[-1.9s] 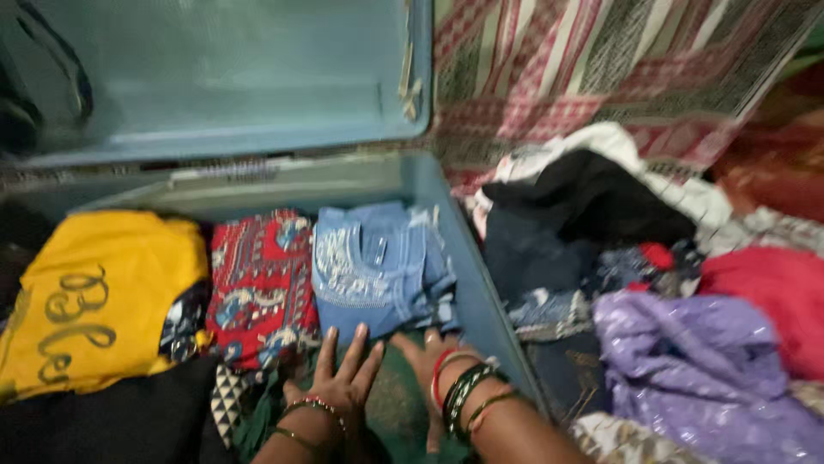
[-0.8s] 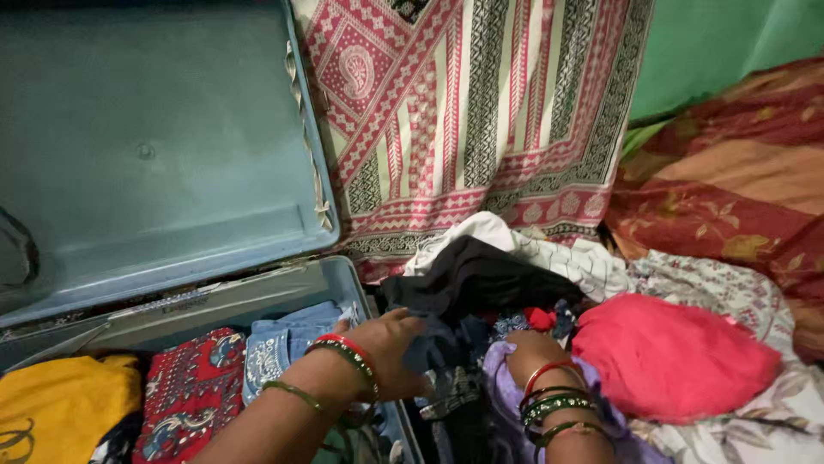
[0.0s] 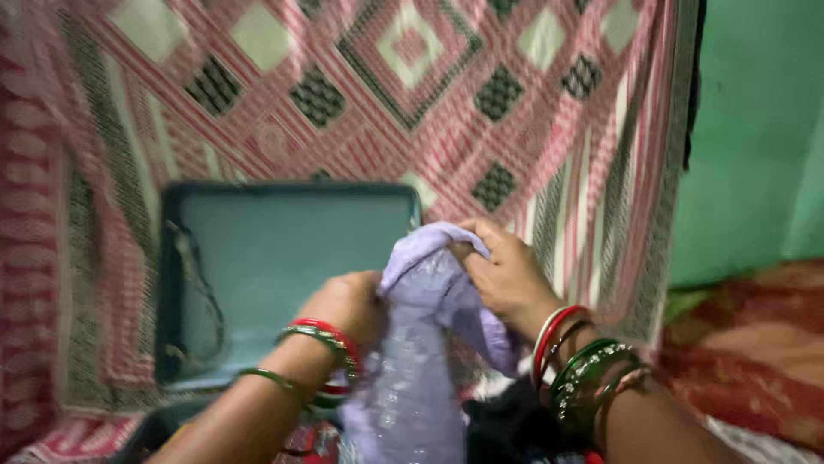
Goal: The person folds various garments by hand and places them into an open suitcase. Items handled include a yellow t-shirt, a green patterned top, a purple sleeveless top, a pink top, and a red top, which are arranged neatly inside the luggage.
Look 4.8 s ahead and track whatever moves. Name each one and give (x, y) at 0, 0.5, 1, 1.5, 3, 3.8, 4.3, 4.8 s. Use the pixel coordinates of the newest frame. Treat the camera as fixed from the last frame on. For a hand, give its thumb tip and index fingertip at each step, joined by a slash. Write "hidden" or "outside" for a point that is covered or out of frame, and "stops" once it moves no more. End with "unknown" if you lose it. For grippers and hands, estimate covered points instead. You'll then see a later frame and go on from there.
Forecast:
purple sleeveless top: (415, 354) (290, 306) (264, 302) (334, 271) (246, 297) (307, 307) (378, 276) (250, 269)
left hand: (383, 305)/(381, 290) (185, 226)/(216, 224) (290, 229)/(270, 201) (347, 191)/(271, 146) outside/(15, 273) (286, 194)/(246, 175) (208, 110)/(204, 103) (304, 115)/(273, 86)
right hand: (456, 249)/(450, 236) (382, 171)/(374, 166) (303, 61)/(285, 49) (365, 45)/(345, 43) (458, 88)/outside (333, 126)/(338, 122) (405, 173)/(419, 145) (256, 60)/(268, 59)

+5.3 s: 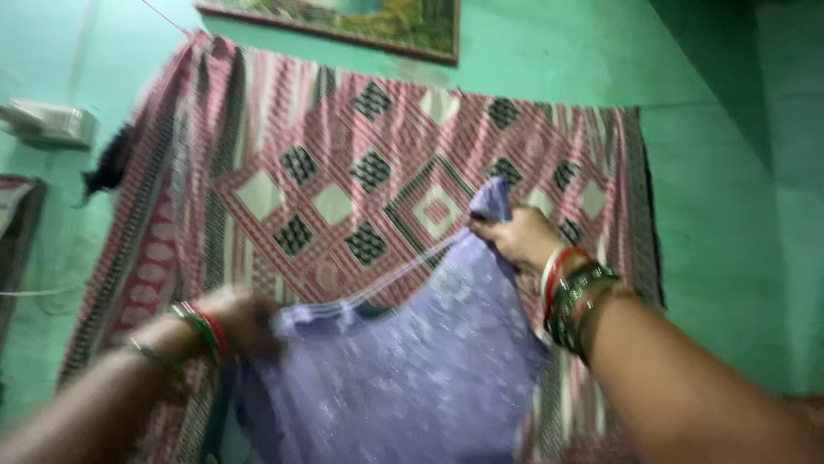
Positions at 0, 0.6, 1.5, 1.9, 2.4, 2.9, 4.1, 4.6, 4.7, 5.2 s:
purple sleeveless top: (406, 374) (381, 448) (374, 357) (379, 372) (370, 430) (372, 441) (333, 414) (355, 412) (354, 415) (347, 384)
left hand: (279, 349)/(263, 337) (261, 317)/(254, 307) (258, 196)/(253, 191) (272, 204)/(280, 202) (273, 264)/(261, 258) (291, 266)/(299, 283) (219, 247)/(215, 254) (283, 243)/(279, 244) (295, 244)/(288, 243) (353, 261)/(350, 253)
right hand: (472, 227)/(488, 227) (501, 268)/(506, 279) (481, 199)/(470, 191) (490, 214)/(475, 205) (454, 258)/(446, 257) (434, 257)/(425, 267) (461, 273)/(459, 271) (449, 251)/(444, 247) (437, 250)/(433, 248) (358, 283)/(363, 256)

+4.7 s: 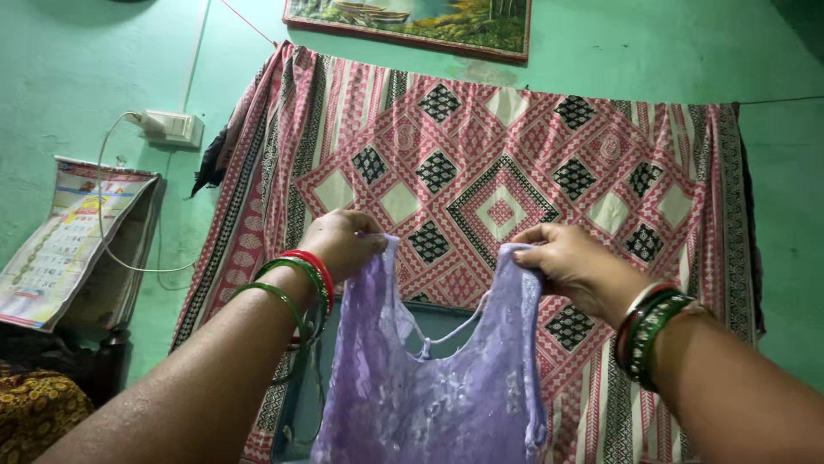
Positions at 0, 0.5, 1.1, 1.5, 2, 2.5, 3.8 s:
purple sleeveless top: (431, 402) (429, 373) (452, 319) (424, 265) (462, 283) (462, 310) (438, 319)
left hand: (382, 242)/(374, 242) (437, 260)/(433, 253) (407, 324)/(393, 312) (345, 176)/(353, 168) (368, 218)/(359, 225) (377, 222)/(383, 231) (349, 206)/(365, 188)
right hand: (514, 253)/(509, 251) (442, 281)/(443, 256) (494, 184)/(480, 181) (618, 148)/(617, 142) (603, 179)/(591, 165) (569, 192)/(587, 206) (568, 200)/(559, 212)

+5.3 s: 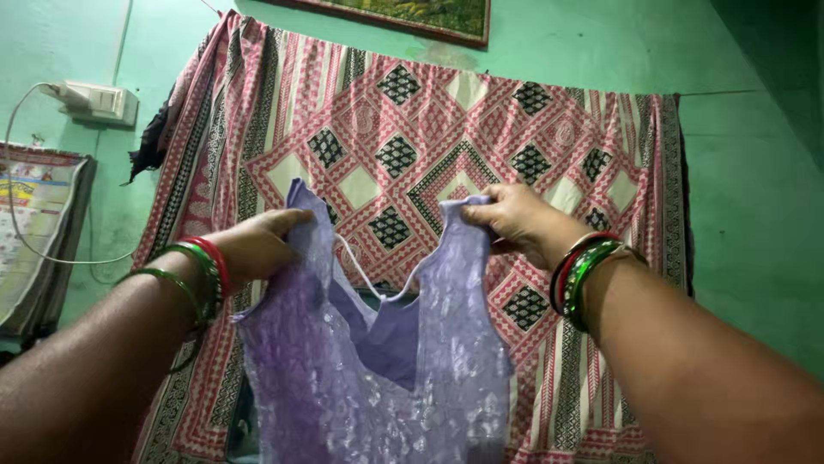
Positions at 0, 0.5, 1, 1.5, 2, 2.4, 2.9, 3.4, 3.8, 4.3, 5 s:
purple sleeveless top: (386, 380) (380, 363) (385, 337) (405, 298) (436, 285) (394, 296) (410, 352) (381, 359) (387, 363) (385, 358) (401, 370)
left hand: (299, 260)/(319, 218) (338, 244)/(357, 211) (373, 223)/(375, 161) (401, 255)/(357, 184) (429, 314)/(402, 313) (352, 299)/(355, 256) (381, 289)/(403, 304) (337, 262)/(367, 281) (355, 271)/(360, 303) (354, 274)/(354, 259) (348, 328)/(349, 299)
right hand: (463, 210)/(462, 214) (448, 215)/(458, 209) (386, 200)/(385, 185) (393, 146)/(430, 95) (412, 130)/(451, 53) (424, 128)/(473, 48) (387, 202)/(405, 174) (405, 272)/(387, 297) (410, 253)/(404, 263) (417, 270)/(408, 273) (438, 273)/(445, 260)

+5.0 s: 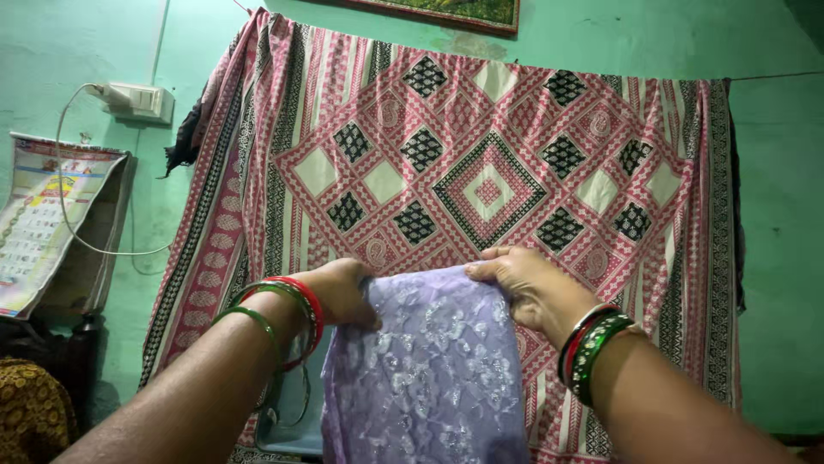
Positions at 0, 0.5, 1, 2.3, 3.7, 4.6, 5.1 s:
purple sleeveless top: (427, 367) (433, 391) (420, 402) (375, 454) outside outside outside
left hand: (374, 323)/(375, 293) (393, 314)/(417, 307) (396, 332)/(396, 302) (314, 390)/(317, 403) outside outside outside
right hand: (468, 268)/(475, 255) (454, 319)/(480, 289) (423, 339)/(426, 337) (350, 392)/(357, 394) outside outside outside

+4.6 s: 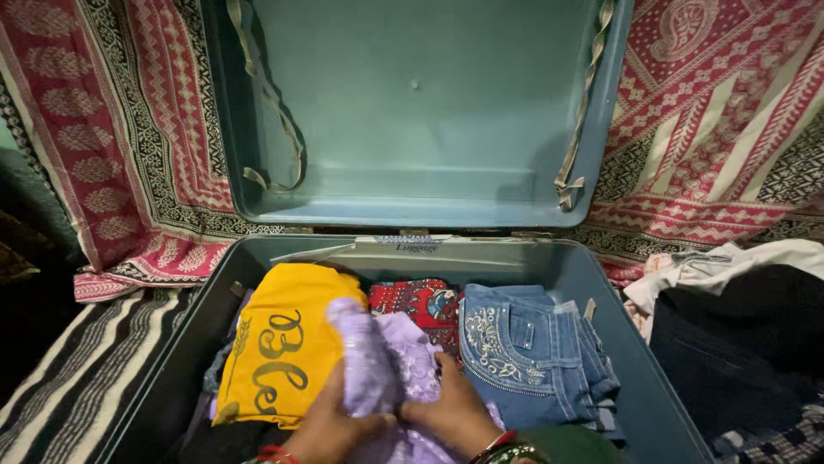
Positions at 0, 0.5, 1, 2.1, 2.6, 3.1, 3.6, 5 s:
purple sleeveless top: (386, 374) (462, 346) (434, 339) (421, 343) (429, 344) stops
left hand: (386, 414)/(357, 349) (447, 336)/(447, 259) (376, 330)/(358, 300) (455, 382)/(423, 328) (468, 414)/(418, 333) (431, 330)/(412, 302) (438, 385)/(397, 319) (416, 406)/(385, 349)
right hand: (401, 410)/(437, 355) (497, 333)/(447, 345) (468, 335)/(481, 302) (411, 332)/(426, 300) (412, 332)/(429, 298) (432, 329)/(429, 297) (416, 334)/(430, 299) (445, 441)/(438, 347)

